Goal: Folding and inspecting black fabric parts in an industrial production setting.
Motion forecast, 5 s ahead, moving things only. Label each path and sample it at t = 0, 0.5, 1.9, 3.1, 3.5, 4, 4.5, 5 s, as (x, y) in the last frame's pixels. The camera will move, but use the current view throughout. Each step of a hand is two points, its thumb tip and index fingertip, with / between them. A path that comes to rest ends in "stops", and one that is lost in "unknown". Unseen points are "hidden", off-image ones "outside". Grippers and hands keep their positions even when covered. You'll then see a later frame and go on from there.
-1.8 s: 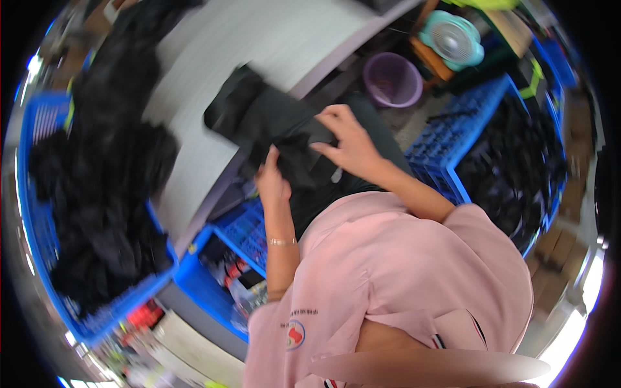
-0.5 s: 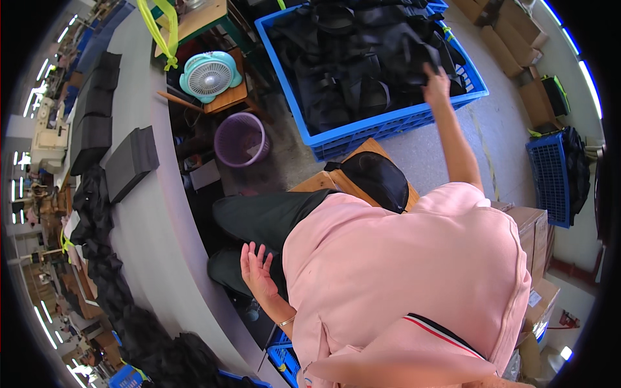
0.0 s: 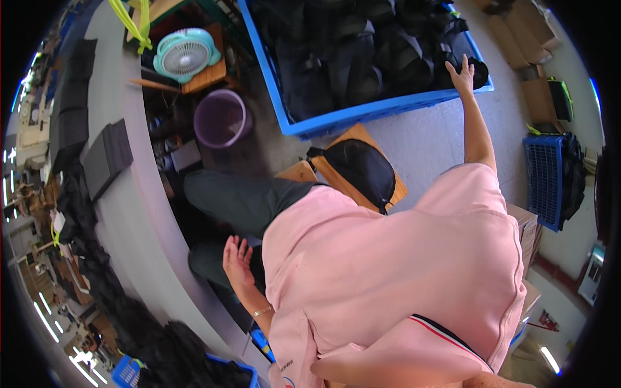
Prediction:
black fabric sleeve with strap: (460, 54) (430, 51) (446, 61) stops
left hand: (230, 244)/(230, 236) (235, 235)/(235, 230) (231, 229)/(233, 229) (279, 84)/(263, 54) stops
right hand: (448, 65)/(468, 57) (349, 73)/(372, 64) (329, 100)/(318, 75) (393, 80)/(406, 66) (393, 9)/outside (385, 39)/(386, 30) (323, 22)/outside (304, 52)/(312, 38)

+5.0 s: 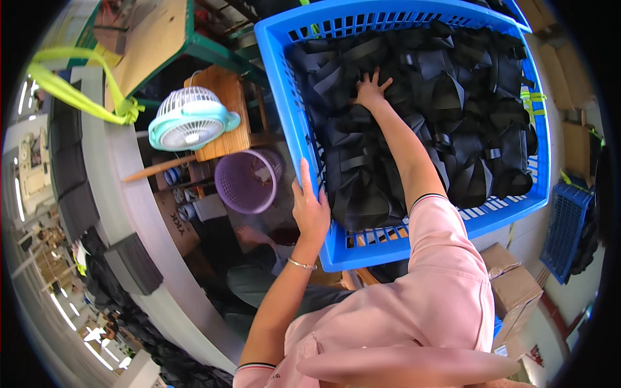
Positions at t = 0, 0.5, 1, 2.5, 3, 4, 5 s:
black fabric sleeve with strap: hidden hidden hidden (193, 378) (220, 359) (228, 341) (230, 356)
left hand: (322, 189)/(302, 160) (327, 185)/(306, 154) outside (194, 376)/(193, 375) (238, 373)/(233, 373) (208, 353)/(202, 352) (192, 350)/(195, 348)
right hand: (348, 104)/(358, 80) (365, 194)/(381, 148) (369, 184)/(381, 142) (233, 363)/(220, 368) (225, 348)/(214, 350) (194, 326)/(189, 318) (257, 358)/(256, 355)

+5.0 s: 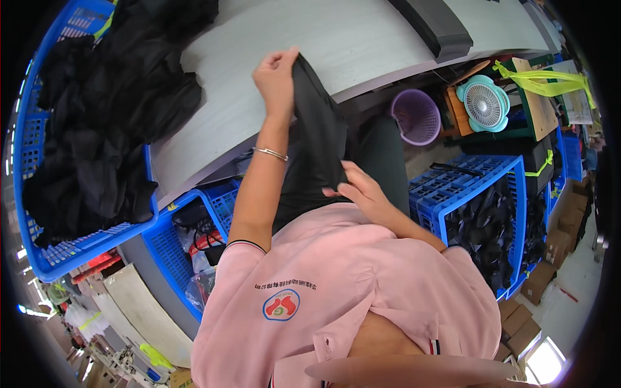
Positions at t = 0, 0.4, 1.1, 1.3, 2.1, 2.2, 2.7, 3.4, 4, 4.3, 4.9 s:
black fabric sleeve with strap: (318, 124) (363, 115) (379, 196) (359, 192) (300, 164) (302, 168) (312, 147) (299, 123) (313, 80) (313, 67) (304, 67)
left hand: (298, 51)/(297, 56) (360, 94)/(356, 98) (352, 176)/(367, 174) (346, 194)/(344, 182) (309, 102)/(306, 92) (317, 106)/(316, 96) (315, 114)/(316, 103) (275, 115)/(284, 104) (261, 103)/(259, 94) (287, 79)/(301, 73) (300, 92)/(297, 80)
right hand: (345, 173)/(338, 169) (363, 110)/(389, 78) (318, 145)/(320, 152) (293, 157)/(294, 162) (361, 161)/(351, 156) (373, 147)/(361, 143) (352, 136)/(370, 101) (370, 111)/(366, 113) (344, 118)/(341, 116) (343, 98)/(344, 88) (342, 87)/(327, 81)

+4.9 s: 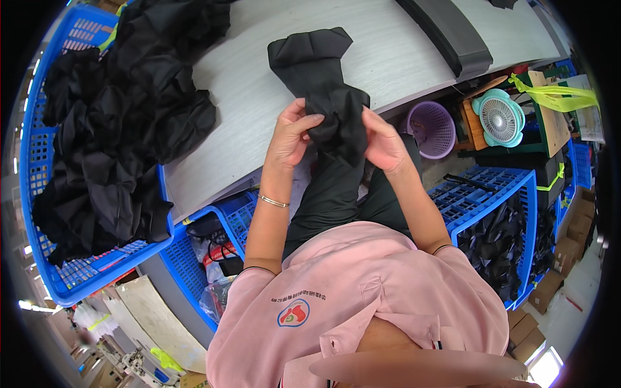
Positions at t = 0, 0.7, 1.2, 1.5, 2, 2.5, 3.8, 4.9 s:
black fabric sleeve with strap: (324, 89) (325, 64) (315, 61) (315, 61) (315, 61) (315, 61) (324, 59) (384, 97)
flat dark gray insert panel: hidden hidden (443, 27) (443, 25) (443, 36) (400, 166) (370, 152) hidden
left hand: (320, 117)/(316, 103) (308, 105)/(292, 99) (298, 102)/(261, 83) (307, 124)/(279, 108) (366, 150)/(372, 137) (390, 160)/(414, 165) (349, 118)/(360, 103) (372, 166)/(384, 135)
right hand: (364, 113)/(348, 105) (349, 112)/(360, 104) (434, 52)/(455, 39) (454, 48)/(458, 46) (444, 81)/(447, 80) (404, 215)/(402, 205) (365, 132)/(364, 111) (405, 131)/(390, 117)

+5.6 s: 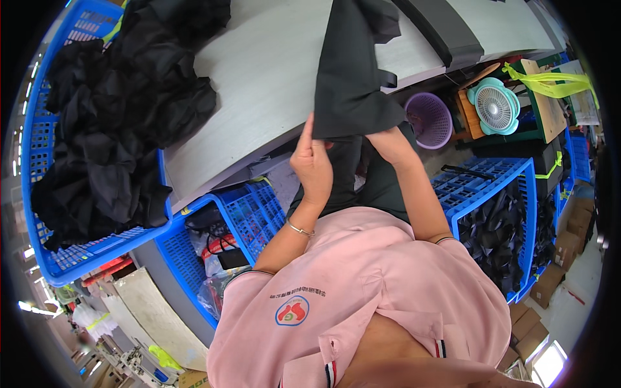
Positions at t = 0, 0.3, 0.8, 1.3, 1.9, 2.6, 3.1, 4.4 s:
black fabric sleeve with strap: (351, 70) (361, 73) (343, 69) (349, 93) (365, 148) (398, 169) (496, 225) hidden
left hand: (322, 133)/(315, 113) (339, 136)/(346, 126) (351, 142)/(358, 137) (335, 169)/(333, 169) (338, 146)/(345, 136) (359, 157)/(360, 143) (344, 148)/(347, 139) (330, 120)/(303, 86)
right hand: (361, 114)/(365, 95) (350, 121)/(350, 102) (331, 135)/(333, 120) (335, 147)/(341, 142) (404, 138)/(403, 132) (429, 166)/(431, 155) (513, 238)/(522, 246) (359, 93)/(347, 99)

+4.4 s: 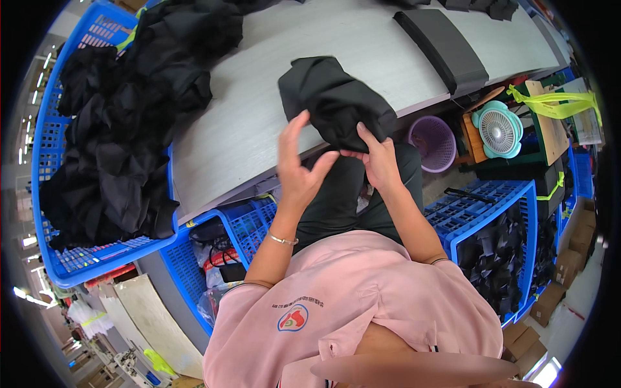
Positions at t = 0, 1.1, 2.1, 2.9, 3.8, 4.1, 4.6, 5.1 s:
black fabric sleeve with strap: (335, 102) (377, 149) (399, 149) (350, 161) (370, 219) (326, 183) (325, 200) (327, 183)
left hand: (333, 150)/(308, 117) (391, 194)/(390, 192) (368, 152)/(377, 149) (333, 121)/(333, 125) (345, 197)/(341, 203) (347, 189)/(348, 191) (346, 176)/(351, 169) (349, 163)/(352, 144)
right hand: (362, 123)/(350, 127) (358, 144)/(352, 125) (378, 127)/(383, 105) (392, 176)/(390, 162) (329, 182)/(328, 189) (370, 173)/(362, 175) (389, 181)/(379, 178) (368, 171)/(381, 143)

